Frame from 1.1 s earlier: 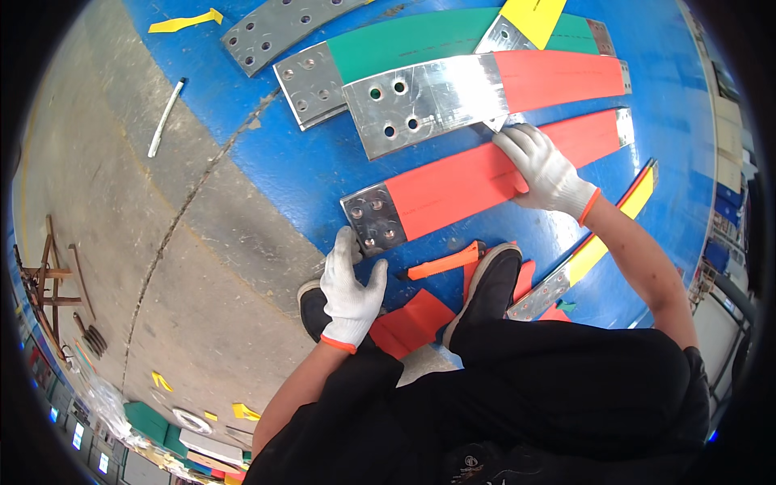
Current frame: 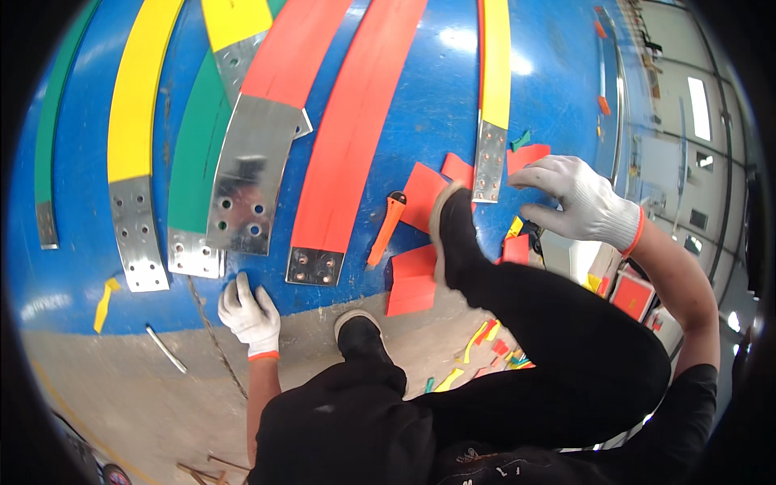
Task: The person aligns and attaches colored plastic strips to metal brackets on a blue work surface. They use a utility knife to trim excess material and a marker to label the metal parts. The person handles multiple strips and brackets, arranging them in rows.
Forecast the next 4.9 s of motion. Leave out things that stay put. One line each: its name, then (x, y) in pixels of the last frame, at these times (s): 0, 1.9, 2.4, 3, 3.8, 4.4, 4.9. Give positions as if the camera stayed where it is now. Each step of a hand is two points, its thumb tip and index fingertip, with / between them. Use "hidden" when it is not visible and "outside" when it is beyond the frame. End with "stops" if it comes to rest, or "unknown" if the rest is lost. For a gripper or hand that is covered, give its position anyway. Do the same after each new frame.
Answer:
red-sleeved metal strip with drilled ends: (354, 127) (379, 124) (362, 139) (377, 118) (387, 104) (385, 103) (375, 101)
orange utility knife: (387, 229) (387, 229) (391, 249) (428, 264) (420, 255) stops
left hand: (257, 288)/(239, 271) (324, 278)/(263, 254) (327, 282)/(269, 253) (330, 265)/(269, 243) (326, 276)/(262, 241) (323, 276)/(261, 241) (292, 271)/(263, 241)
right hand: (528, 209)/(514, 182) (441, 224)/(429, 202) (408, 246)/(402, 236) (431, 274)/(428, 258) (426, 269)/(422, 254) stops

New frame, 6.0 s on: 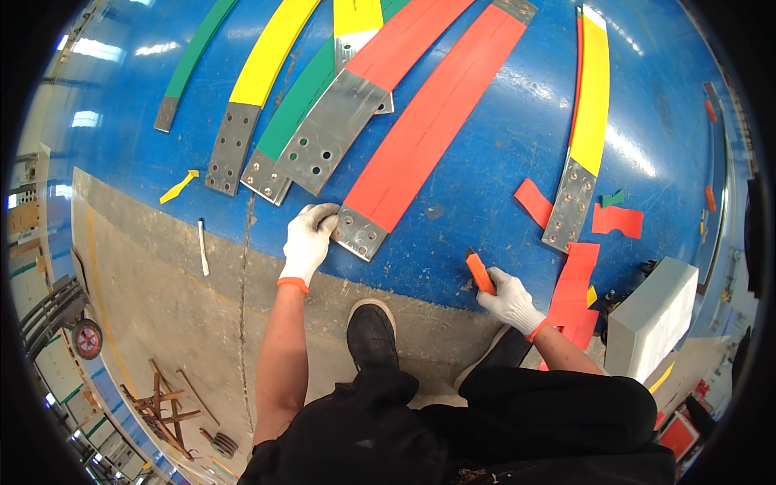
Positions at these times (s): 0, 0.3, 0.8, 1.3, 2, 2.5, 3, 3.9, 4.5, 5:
red-sleeved metal strip with drilled ends: (428, 118) (427, 118) (436, 108) (435, 109) (436, 108) (440, 107) (439, 111) (428, 120) stops
left hand: (334, 220)/(337, 210) (334, 219)/(336, 211) (333, 218)/(333, 211) (331, 220)/(332, 214) (339, 223)/(331, 212) (373, 245)/(331, 195) (381, 249)/(341, 188) (346, 248)/(326, 222) (372, 268)/(324, 218) (376, 264)/(325, 219)

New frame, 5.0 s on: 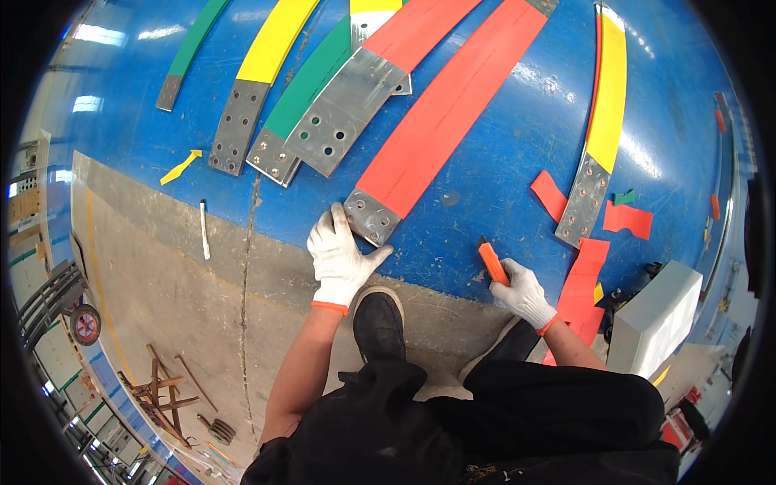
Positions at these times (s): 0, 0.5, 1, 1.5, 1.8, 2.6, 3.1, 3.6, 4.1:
red-sleeved metal strip with drilled ends: (444, 103) (443, 103) (445, 102) (445, 102) (449, 104) (460, 87) (491, 108) (525, 139) (534, 141)
orange utility knife: (496, 266) (495, 266) (495, 266) (494, 266) (494, 268) (484, 268) (497, 227) (539, 233) (556, 232)
left hand: (385, 250)/(334, 202) (384, 250)/(335, 202) (386, 250)/(335, 202) (389, 245)/(339, 193) (392, 237)/(345, 180) (382, 242)/(343, 176) (443, 283)/(397, 208) (481, 279)/(462, 249) (483, 219)/(488, 219)
right hand: (495, 285)/(497, 269) (495, 285)/(497, 269) (495, 285)/(497, 269) (495, 285)/(497, 269) (494, 285)/(496, 269) (487, 286)/(488, 273) (485, 212)/(476, 203) (514, 225)/(512, 215) (526, 233)/(521, 222)

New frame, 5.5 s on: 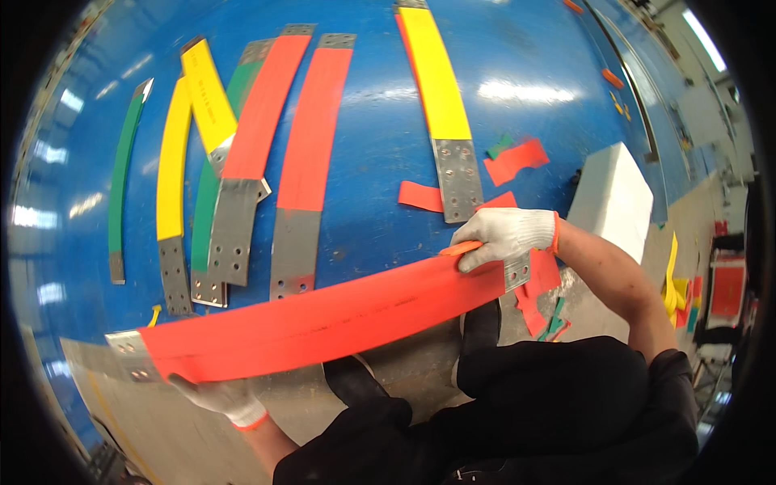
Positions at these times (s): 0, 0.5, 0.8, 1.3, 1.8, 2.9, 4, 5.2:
red-sleeved metal strip with drilled ends: (333, 321) (348, 347) (336, 349) (349, 348) (339, 366) (371, 212) (357, 222) (356, 221)
orange utility knife: (463, 249) (384, 244) (338, 251) (337, 240) (358, 212) (420, 247) (358, 240) (356, 240)
left hand: (172, 376)/(177, 328) (273, 452)/(271, 428) outside/(283, 462) (317, 482)/(306, 463) outside/(300, 464) (343, 345)/(346, 339) (381, 358)/(326, 348) (381, 357)/(326, 347)
right hand: (461, 272)/(458, 257) (391, 259)/(394, 248) (350, 258)/(350, 246) (351, 247)/(349, 235) (363, 227)/(365, 216) (414, 253)/(422, 257) (364, 251)/(369, 237) (362, 251)/(368, 237)

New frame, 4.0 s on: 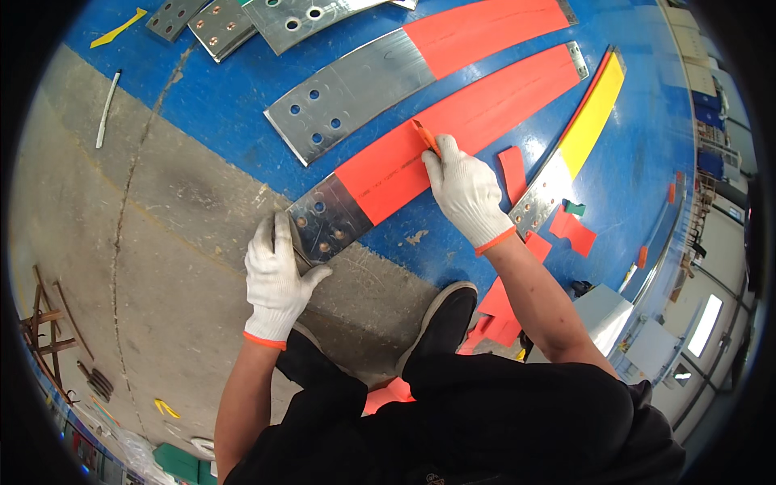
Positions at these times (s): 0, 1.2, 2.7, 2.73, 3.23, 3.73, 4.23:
orange utility knife: (430, 142) (428, 140) (445, 182) (447, 183) (459, 211) (418, 202) (404, 201)
right hand: (425, 156)/(442, 150) (424, 154)/(441, 149) (442, 197)/(460, 196) (444, 199)/(461, 197) (452, 219)/(468, 217) (413, 177)/(422, 182) (401, 177)/(411, 185)

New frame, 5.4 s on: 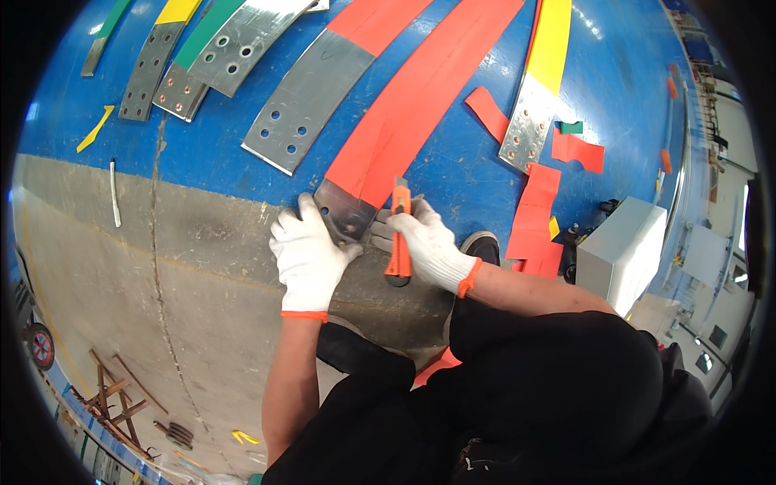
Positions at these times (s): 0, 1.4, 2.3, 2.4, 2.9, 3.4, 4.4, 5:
red-sleeved metal strip with drilled ends: (418, 97) (447, 115) (439, 122) (444, 122) (446, 106) (442, 106) (435, 116) (441, 120)
orange utility knife: (400, 233) (483, 164) (477, 172) (481, 168) (437, 128) (440, 135) (507, 174) (482, 156)
left hand: (352, 248)/(299, 195) (388, 300)/(351, 224) (382, 304)/(348, 226) (389, 309)/(359, 229) (378, 318)/(430, 281) (361, 321)/(430, 284) (357, 311)/(411, 282) (381, 274)/(385, 278)
right hand: (390, 215)/(396, 205) (472, 172)/(459, 156) (468, 180)/(456, 165) (468, 176)/(463, 167) (433, 141)/(446, 135) (435, 147)/(461, 149) (491, 180)/(496, 184) (451, 163)/(452, 150)

